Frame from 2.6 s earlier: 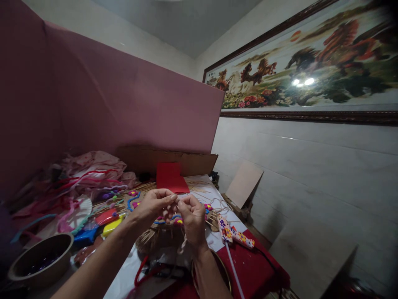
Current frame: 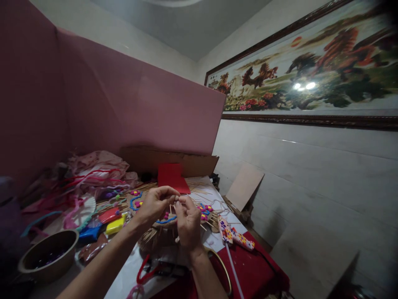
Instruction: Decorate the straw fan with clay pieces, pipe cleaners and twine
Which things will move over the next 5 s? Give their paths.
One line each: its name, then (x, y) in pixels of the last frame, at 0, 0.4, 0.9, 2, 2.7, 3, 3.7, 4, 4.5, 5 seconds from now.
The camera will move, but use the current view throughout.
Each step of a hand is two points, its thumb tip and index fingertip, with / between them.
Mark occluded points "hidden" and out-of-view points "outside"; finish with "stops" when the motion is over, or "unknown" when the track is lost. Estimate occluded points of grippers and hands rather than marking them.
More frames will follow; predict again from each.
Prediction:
gold-handled scissors: (215, 262) (215, 262) (215, 262) (215, 262) (215, 262) (215, 262) (215, 262) (215, 262) (215, 262) (199, 264)
long pale pink pipe cleaner: (177, 234) (177, 234) (182, 236) (184, 236) (182, 236) (183, 238) (186, 239) (181, 250) (159, 232) (161, 257)
left hand: (181, 196)/(178, 197) (179, 197)/(178, 200) (179, 199)/(177, 202) (181, 200)/(179, 201) (184, 197)/(181, 201) (180, 196)/(178, 199) (179, 198)/(179, 200) (169, 206)/(170, 205) (154, 215)/(152, 217) (140, 218)/(139, 217)
right hand: (176, 202)/(172, 204) (179, 199)/(175, 204) (178, 202)/(174, 207) (180, 202)/(177, 206) (181, 200)/(179, 206) (182, 198)/(178, 203) (180, 198)/(180, 206) (170, 205)/(170, 212) (156, 214)/(158, 225) (203, 261)/(198, 265)

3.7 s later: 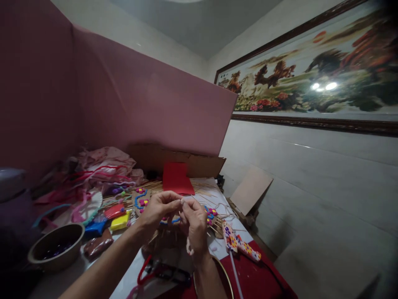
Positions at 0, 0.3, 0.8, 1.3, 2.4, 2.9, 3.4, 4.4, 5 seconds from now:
gold-handled scissors: (218, 269) (218, 269) (218, 269) (201, 269) (233, 281) outside (168, 290) (169, 286) (212, 265)
long pale pink pipe cleaner: (189, 245) (186, 253) (165, 227) (168, 248) (169, 243) (179, 240) (179, 238) (185, 248) (165, 251)
left hand: (184, 201)/(184, 202) (174, 209)/(175, 208) (158, 218)/(156, 219) (144, 220)/(143, 218) (146, 220)/(151, 208) (150, 221)/(148, 214) (157, 222)/(154, 221) (164, 228)/(163, 231) (147, 211)/(145, 210)
right hand: (185, 201)/(185, 210) (175, 208)/(175, 215) (160, 217)/(161, 227) (207, 269)/(201, 272) outside outside (185, 293)/(157, 297) (185, 276)/(154, 288) (204, 274)/(198, 271)

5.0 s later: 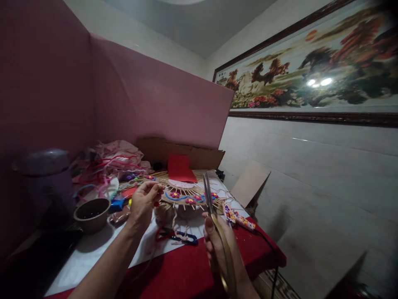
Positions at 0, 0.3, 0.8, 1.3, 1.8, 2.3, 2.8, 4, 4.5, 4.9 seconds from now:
gold-handled scissors: (213, 218) (222, 274) (211, 238) (212, 233) (213, 228) stops
short pale pink pipe cleaner piece: (161, 188) (159, 183) (163, 185) (164, 185) (175, 192) (179, 196) (182, 196) (180, 198) (176, 212) (177, 235)
left hand: (161, 184)/(158, 185) (160, 183)/(157, 181) (165, 185)/(163, 187) (165, 185)/(163, 186) (175, 193)/(174, 189) (180, 198)/(179, 196) (181, 197)/(180, 195) (180, 201)/(179, 206) (173, 218)/(170, 228) (175, 243)/(174, 257)
right hand: (207, 220)/(203, 225) (211, 289)/(220, 278) (220, 242)/(216, 239) (196, 216)/(194, 222) (181, 197)/(176, 195) (182, 199)/(179, 201) (184, 202)/(179, 204) (183, 202)/(179, 201) (180, 217)/(178, 224) (184, 244)/(181, 250)

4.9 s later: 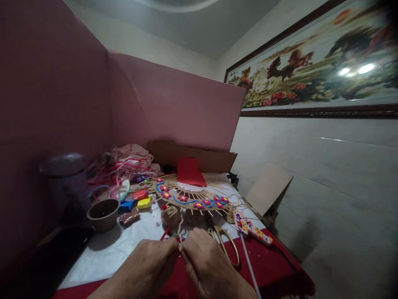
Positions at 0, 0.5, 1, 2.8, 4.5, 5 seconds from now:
floral hot glue gun: (248, 228) (248, 228) (248, 228) (248, 228) (251, 224) (263, 214)
short pale pink pipe cleaner piece: (179, 243) (183, 254) (190, 252) (198, 289) hidden hidden
left hand: (177, 251)/(175, 266) (184, 263)/(177, 288) (190, 255)/(187, 277) (202, 288)/outside (235, 242)/(241, 241) (238, 238)/(241, 235)
right hand: (186, 254)/(183, 260) (193, 268)/(189, 280) (194, 254)/(193, 268) (203, 289)/outside (262, 237)/(250, 222) unknown

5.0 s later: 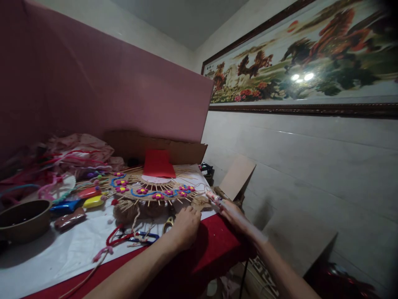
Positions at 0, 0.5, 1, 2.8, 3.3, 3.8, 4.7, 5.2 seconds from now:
floral hot glue gun: (219, 199) (230, 185) (218, 183) hidden (191, 210) (191, 209) (192, 202) (215, 203)
short pale pink pipe cleaner piece: hidden hidden (174, 189) (169, 201) (169, 200) (169, 201) (171, 202) (167, 200)
left hand: (196, 224)/(200, 221) (194, 225)/(201, 223) (175, 191)/(175, 189) (170, 201)/(168, 203) stops

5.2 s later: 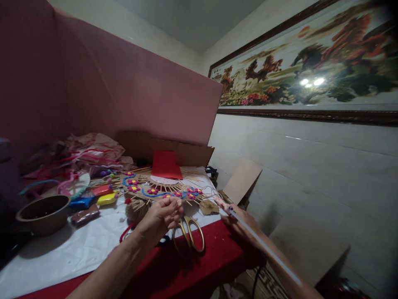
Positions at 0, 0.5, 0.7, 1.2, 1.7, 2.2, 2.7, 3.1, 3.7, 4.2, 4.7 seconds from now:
floral hot glue gun: (225, 207) (216, 216) (214, 214) stops
decorated straw fan: (162, 191) (162, 191) (162, 191) (160, 193) (157, 193) (153, 196) (152, 198) stops
short pale pink pipe cleaner piece: (181, 201) (182, 202) (182, 202) (128, 200) (132, 204) (130, 206) (120, 209) stops
left hand: (182, 201)/(181, 206) (182, 202)/(181, 207) (183, 202)/(182, 207) (128, 202)/(126, 200) (130, 211)/(132, 209) (128, 211)/(129, 209) (120, 207)/(118, 207) (123, 208)/(119, 209) stops
right hand: (224, 215)/(223, 210) (222, 226)/(219, 210) (218, 208)/(218, 207) (169, 215)/(165, 195) (176, 208)/(160, 189) (161, 210)/(157, 190) (148, 209)/(150, 189) (149, 208)/(151, 188) (147, 209)/(150, 189) (150, 208)/(149, 199) (152, 208)/(150, 201)

